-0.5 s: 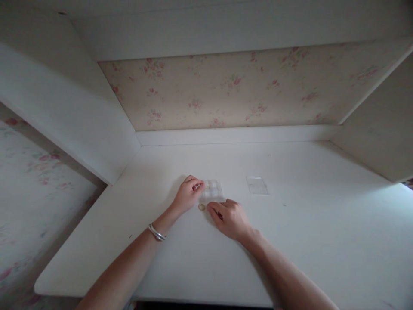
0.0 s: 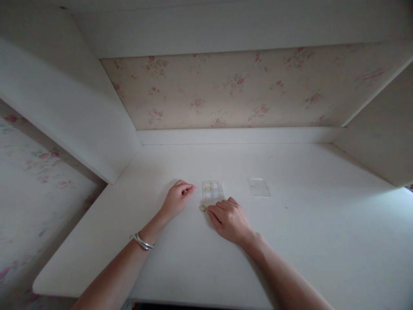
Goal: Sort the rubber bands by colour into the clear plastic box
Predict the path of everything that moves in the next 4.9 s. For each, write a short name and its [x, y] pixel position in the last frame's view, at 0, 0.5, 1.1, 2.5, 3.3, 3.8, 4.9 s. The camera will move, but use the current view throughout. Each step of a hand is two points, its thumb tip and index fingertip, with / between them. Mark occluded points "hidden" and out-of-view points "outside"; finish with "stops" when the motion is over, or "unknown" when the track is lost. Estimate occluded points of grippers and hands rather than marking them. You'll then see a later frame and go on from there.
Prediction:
left hand: [194, 188]/[196, 190] [189, 196]/[191, 199] [191, 201]/[194, 203] [196, 203]/[197, 208] [209, 180]/[210, 185] [196, 190]/[196, 194] [211, 214]/[213, 211]
right hand: [211, 212]/[209, 214] [204, 211]/[204, 212] [207, 204]/[204, 204] [213, 207]/[211, 207] [194, 221]/[196, 226] [206, 207]/[204, 210] [233, 193]/[230, 195]

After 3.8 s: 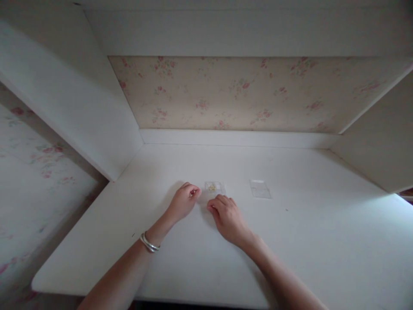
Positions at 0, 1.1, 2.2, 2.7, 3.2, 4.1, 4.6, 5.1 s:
pink rubber band: hidden hidden [214, 209] [213, 209] [211, 209] [219, 186] [219, 186] hidden
left hand: [200, 190]/[200, 194] [215, 214]/[217, 211] [221, 185]/[223, 185] [206, 195]/[209, 196] [206, 202]/[210, 204] [213, 214]/[216, 213] [213, 204]/[215, 206] [222, 184]/[224, 187]
right hand: [211, 207]/[208, 209] [236, 194]/[234, 195] [225, 206]/[223, 210] [220, 214]/[216, 212] [217, 211]/[212, 212] [233, 183]/[230, 185] [233, 188]/[229, 191] [220, 210]/[216, 212]

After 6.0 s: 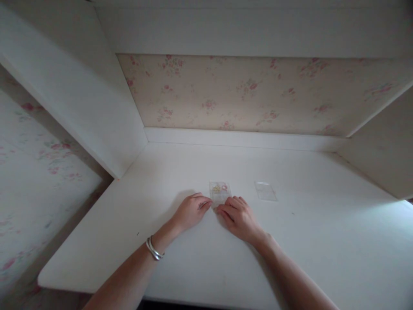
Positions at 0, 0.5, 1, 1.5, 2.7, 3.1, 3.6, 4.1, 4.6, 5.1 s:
left hand: [211, 202]/[214, 205] [217, 213]/[219, 213] [218, 212]/[221, 213] [224, 188]/[227, 190] [209, 199]/[212, 200] [216, 213]/[217, 215] [215, 213]/[217, 216] [225, 189]/[224, 191] [224, 186]/[224, 189] [228, 214]/[229, 210]
right hand: [222, 211]/[218, 212] [228, 186]/[225, 187] [240, 186]/[237, 188] [227, 209]/[224, 211] [222, 209]/[218, 210] [231, 188]/[227, 188] [243, 186]/[240, 186] [242, 190]/[237, 190] [243, 191]/[237, 191] [238, 192]/[233, 193]

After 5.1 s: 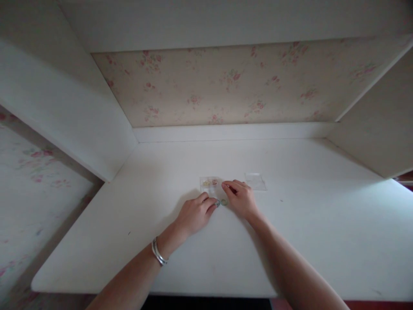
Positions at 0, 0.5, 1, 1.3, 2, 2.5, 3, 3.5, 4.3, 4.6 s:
blue rubber band: hidden hidden hidden hidden [213, 204] [207, 195] [207, 189] stops
left hand: [216, 206]/[218, 203] [214, 207]/[216, 203] [211, 209]/[212, 209] [212, 209]/[214, 207] [212, 210]/[211, 211] [206, 198]/[207, 196] [205, 189]/[206, 189] [199, 192]/[203, 191] [210, 209]/[212, 207] [211, 209]/[213, 207]
right hand: [225, 185]/[221, 186] [222, 188]/[219, 189] [227, 195]/[219, 195] [225, 199]/[220, 202] [222, 201]/[217, 203] [223, 203]/[216, 203] [215, 207]/[212, 209] [216, 199]/[212, 199] [229, 184]/[226, 184] [227, 185]/[223, 185]

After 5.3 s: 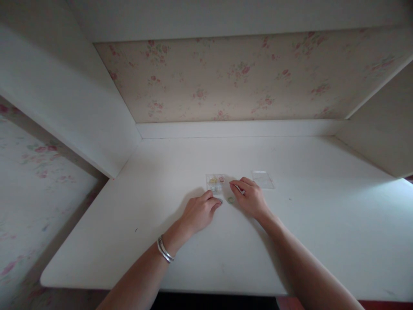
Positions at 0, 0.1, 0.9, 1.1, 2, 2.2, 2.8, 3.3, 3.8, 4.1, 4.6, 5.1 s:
left hand: [219, 204]/[221, 204] [218, 202]/[221, 203] [212, 190]/[214, 188] [210, 191]/[212, 190] [218, 208]/[221, 206] [218, 208]/[220, 207] [217, 205]/[218, 206] [221, 205]/[221, 207] [216, 197]/[217, 199] [213, 191]/[214, 191] [210, 189]/[212, 188] [209, 189]/[211, 189]
right hand: [233, 186]/[229, 185] [233, 186]/[229, 185] [225, 206]/[219, 205] [224, 206]/[219, 207] [219, 189]/[215, 189] [220, 188]/[218, 189] [229, 187]/[225, 187] [229, 187]/[225, 189] [227, 190]/[224, 191] [223, 199]/[221, 202] [219, 207]/[217, 212] [221, 197]/[219, 199]

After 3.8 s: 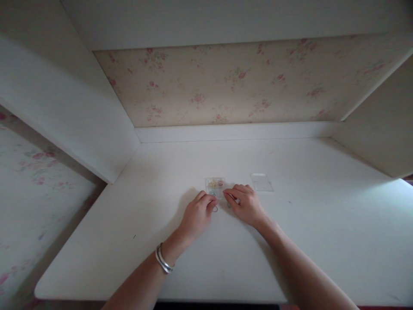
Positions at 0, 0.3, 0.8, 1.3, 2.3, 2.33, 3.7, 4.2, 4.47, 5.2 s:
dark blue rubber band: [216, 208] [216, 208] [214, 211] [216, 200] hidden hidden hidden hidden hidden hidden
left hand: [216, 201]/[216, 203] [212, 195]/[214, 195] [210, 193]/[212, 193] [209, 194]/[211, 193] [230, 209]/[234, 207] [230, 209]/[234, 207] [216, 193]/[220, 193] [220, 204]/[223, 205] [231, 212]/[233, 211] [228, 202]/[230, 202]
right hand: [227, 194]/[223, 195] [222, 203]/[221, 206] [218, 212]/[217, 216] [220, 201]/[219, 203] [237, 182]/[234, 183] [237, 182]/[234, 183] [236, 206]/[233, 211] [228, 191]/[225, 193] [234, 185]/[230, 185] [243, 183]/[239, 184]

